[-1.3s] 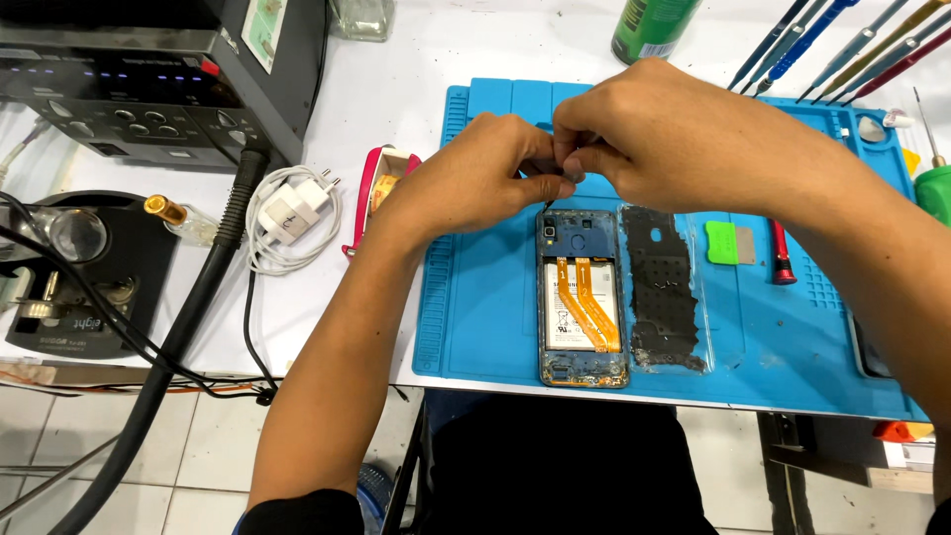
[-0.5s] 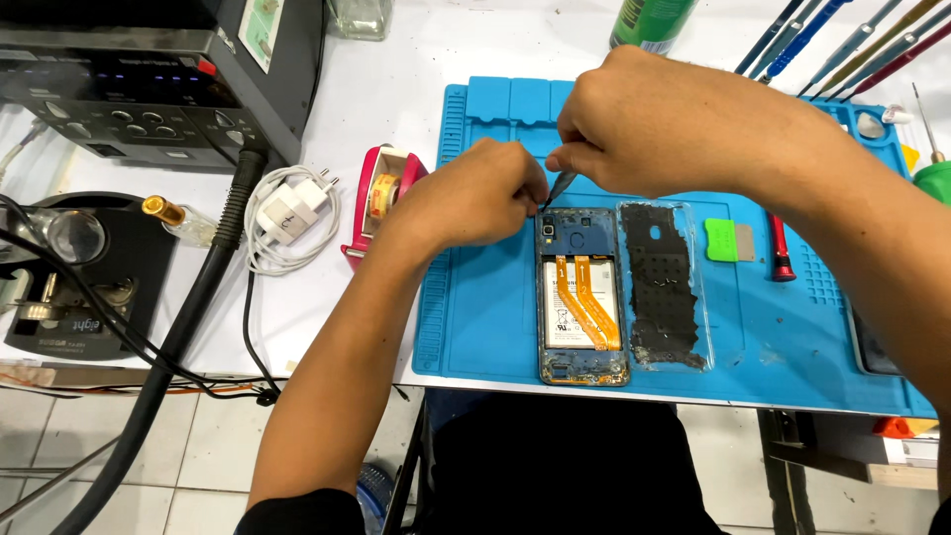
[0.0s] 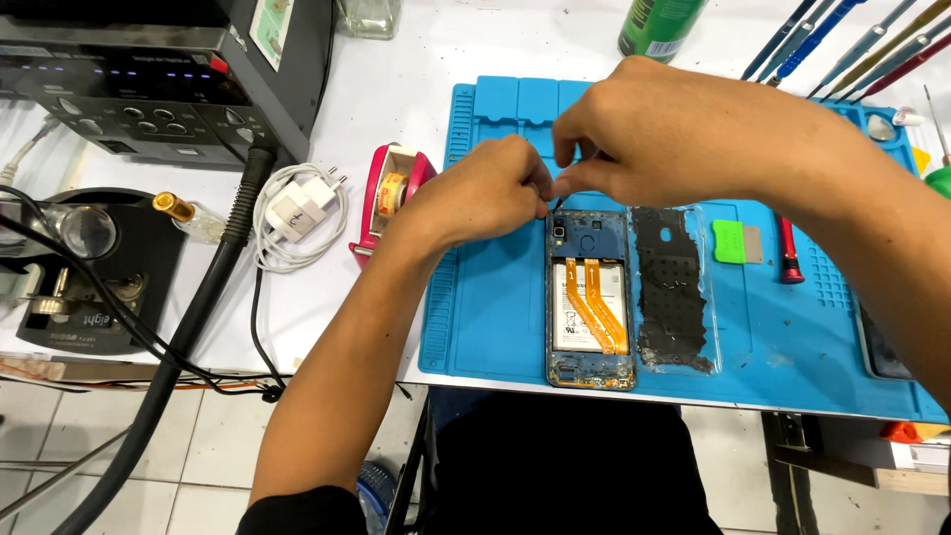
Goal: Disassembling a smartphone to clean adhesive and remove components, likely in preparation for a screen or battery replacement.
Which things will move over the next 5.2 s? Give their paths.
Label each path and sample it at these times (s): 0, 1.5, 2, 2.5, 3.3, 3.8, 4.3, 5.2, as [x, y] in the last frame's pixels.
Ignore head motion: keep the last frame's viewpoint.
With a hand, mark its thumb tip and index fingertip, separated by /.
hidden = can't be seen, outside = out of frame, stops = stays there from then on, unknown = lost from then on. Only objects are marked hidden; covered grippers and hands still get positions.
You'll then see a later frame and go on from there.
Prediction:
silver precision screwdriver: [563, 196] [595, 186] [614, 169] [607, 185] [788, 161] [849, 199] [886, 197] [647, 239]
left hand: [534, 203]/[551, 209] [538, 177]/[569, 190] [543, 174]/[564, 192] [547, 199]/[558, 207] [553, 210]/[547, 217] [547, 216]/[542, 223] [629, 237]/[609, 241] [537, 195]/[574, 213]
right hand: [571, 178]/[581, 175] [599, 169]/[600, 167] [612, 176]/[597, 170] [610, 176]/[609, 177] [783, 173]/[763, 160] [860, 211]/[841, 182] [896, 214]/[880, 184] [668, 239]/[665, 240]

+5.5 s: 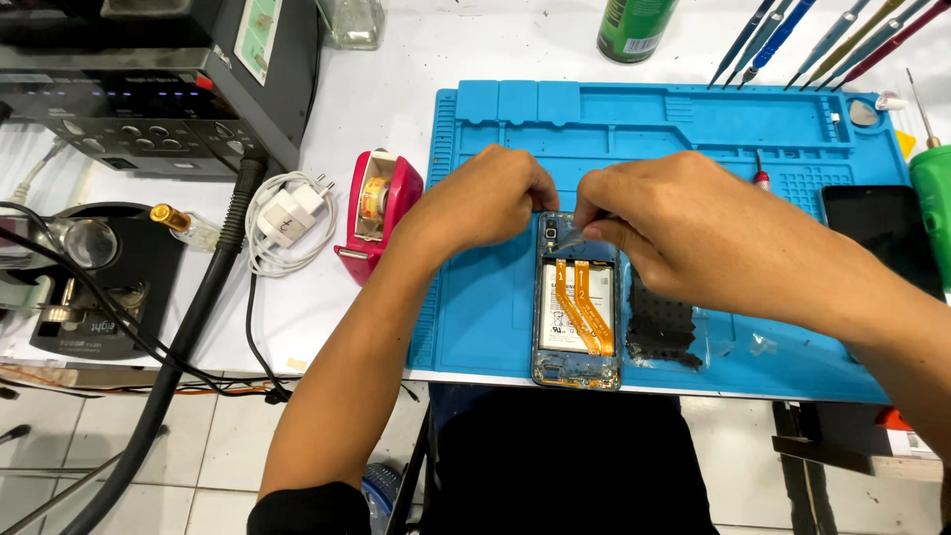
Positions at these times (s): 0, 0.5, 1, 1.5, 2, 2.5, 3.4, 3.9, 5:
silver precision screwdriver: [584, 235] [556, 239] [552, 240] [551, 232] [554, 225] [555, 235] [567, 219] [562, 235] [611, 225]
left hand: [511, 197]/[552, 214] [513, 199]/[540, 220] [513, 200]/[535, 221] [518, 195]/[543, 219] [517, 199]/[534, 222] [514, 203]/[530, 222] [511, 197]/[545, 221] [511, 197]/[551, 215] [521, 189]/[552, 204]
right hand: [595, 232]/[591, 234] [552, 216]/[576, 223] [546, 228]/[572, 230] [553, 223]/[547, 220] [555, 218]/[558, 224] [549, 228]/[554, 226] [567, 230]/[558, 223] [569, 234]/[561, 221] [618, 206]/[609, 224]

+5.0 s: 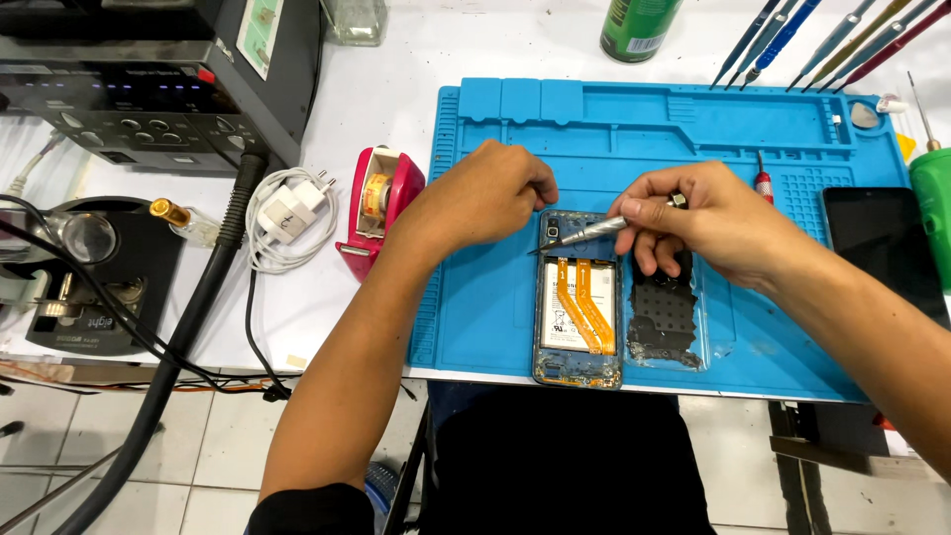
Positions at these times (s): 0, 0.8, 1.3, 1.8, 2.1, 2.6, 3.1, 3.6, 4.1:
silver precision screwdriver: [612, 224] [615, 226] [725, 214] [828, 260] [850, 264] [855, 287] [742, 312] [694, 315] [668, 308]
opened smartphone with orange flex cables: [578, 299] [578, 299] [578, 299] [578, 299] [578, 299] [583, 291] [589, 255] stops
left hand: [523, 187]/[553, 203] [527, 187]/[551, 200] [636, 224]/[636, 222] [665, 243]/[647, 250] [644, 236]/[659, 222] [593, 384]/[590, 300] [602, 346]/[595, 260] stops
right hand: [619, 205]/[611, 224] [626, 203]/[614, 223] [747, 182]/[729, 215] [849, 233]/[818, 249] [876, 258]/[851, 244] [906, 276]/[884, 297] [754, 315]/[748, 306] [711, 319]/[713, 319] [659, 323]/[696, 319]

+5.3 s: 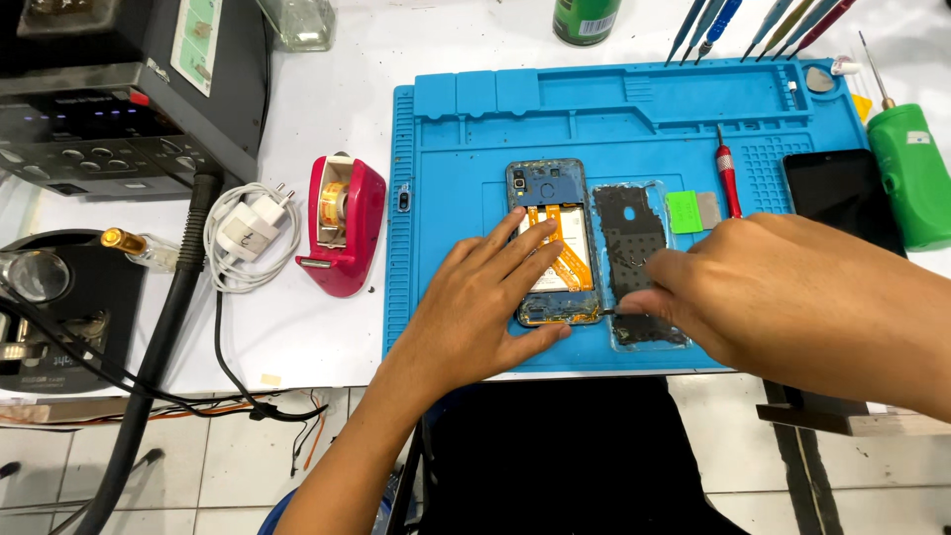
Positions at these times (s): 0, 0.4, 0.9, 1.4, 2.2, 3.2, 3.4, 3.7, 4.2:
silver precision screwdriver: [617, 311] [628, 307] [651, 298] [659, 296] [690, 289] [718, 295] [725, 300] [738, 299] [813, 281]
left hand: [568, 328]/[560, 245] [568, 328]/[557, 244] [567, 327]/[559, 246] [567, 327]/[559, 245] [571, 333]/[561, 244] [579, 325]/[570, 247] [625, 313]/[619, 269] [642, 273]/[632, 282] [588, 247]/[611, 223]
right hand: [638, 327]/[684, 310] [648, 329]/[669, 310] [664, 320]/[641, 300] [665, 320]/[634, 286] [707, 305]/[676, 284] [728, 304]/[713, 293] [739, 308]/[726, 290] [753, 309]/[741, 291] [828, 288]/[824, 275]

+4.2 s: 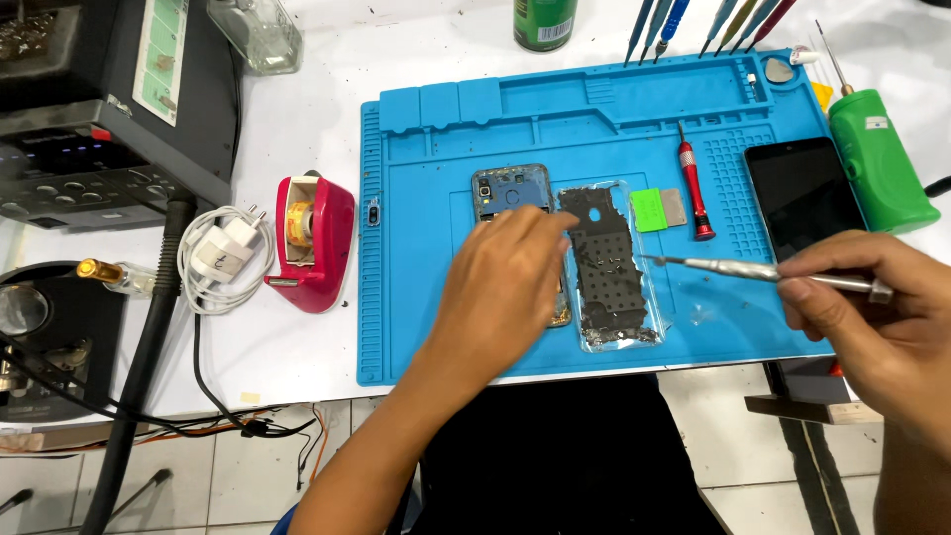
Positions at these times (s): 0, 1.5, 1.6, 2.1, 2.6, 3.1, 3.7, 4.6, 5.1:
silver precision screwdriver: [773, 273] [538, 291] [537, 294] [533, 306] [548, 295] [534, 306] [544, 293] stops
left hand: [551, 251]/[572, 226] [508, 285]/[500, 251] stops
right hand: [787, 280]/[783, 267] [527, 265]/[565, 272] [514, 274]/[562, 274] [572, 293]/[591, 307] [561, 294]/[578, 303] [563, 299]/[602, 306] [564, 310]/[555, 303] [601, 291]/[555, 300] [559, 311]/[566, 301]

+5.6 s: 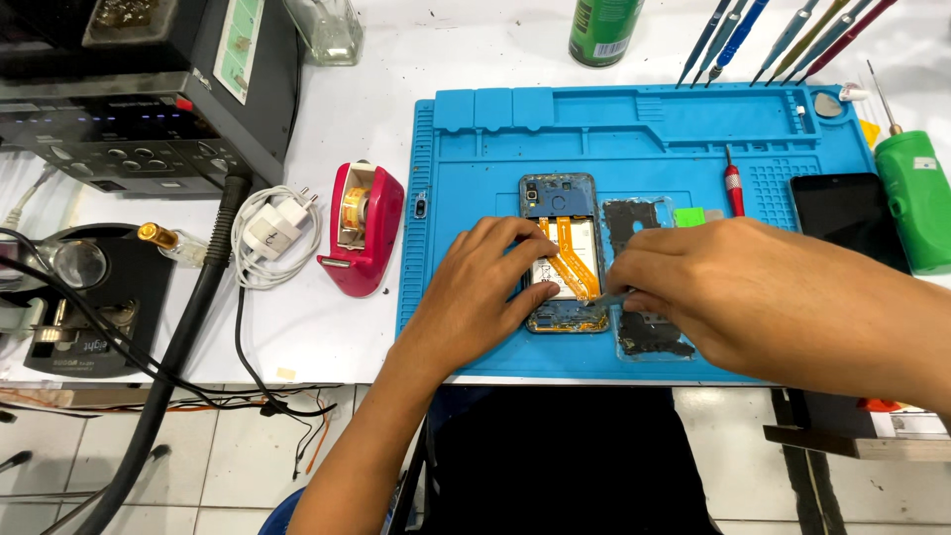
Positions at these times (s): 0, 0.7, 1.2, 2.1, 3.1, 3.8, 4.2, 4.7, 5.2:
silver precision screwdriver: [612, 299] [729, 271] [759, 262] [783, 255] [782, 245] [615, 316] [605, 315] [592, 315] hidden
left hand: [556, 287]/[552, 249] [578, 300]/[575, 307] [569, 295]/[574, 300] [578, 313]/[575, 296] [629, 272]/[623, 276] [566, 290]/[552, 256] stops
right hand: [639, 306]/[635, 308] [740, 280]/[711, 263] [769, 277]/[735, 247] [790, 270]/[760, 238] [797, 261]/[769, 227] [638, 331]/[635, 319] [632, 330]/[627, 317] [611, 318]/[630, 319] [598, 333]/[646, 327]

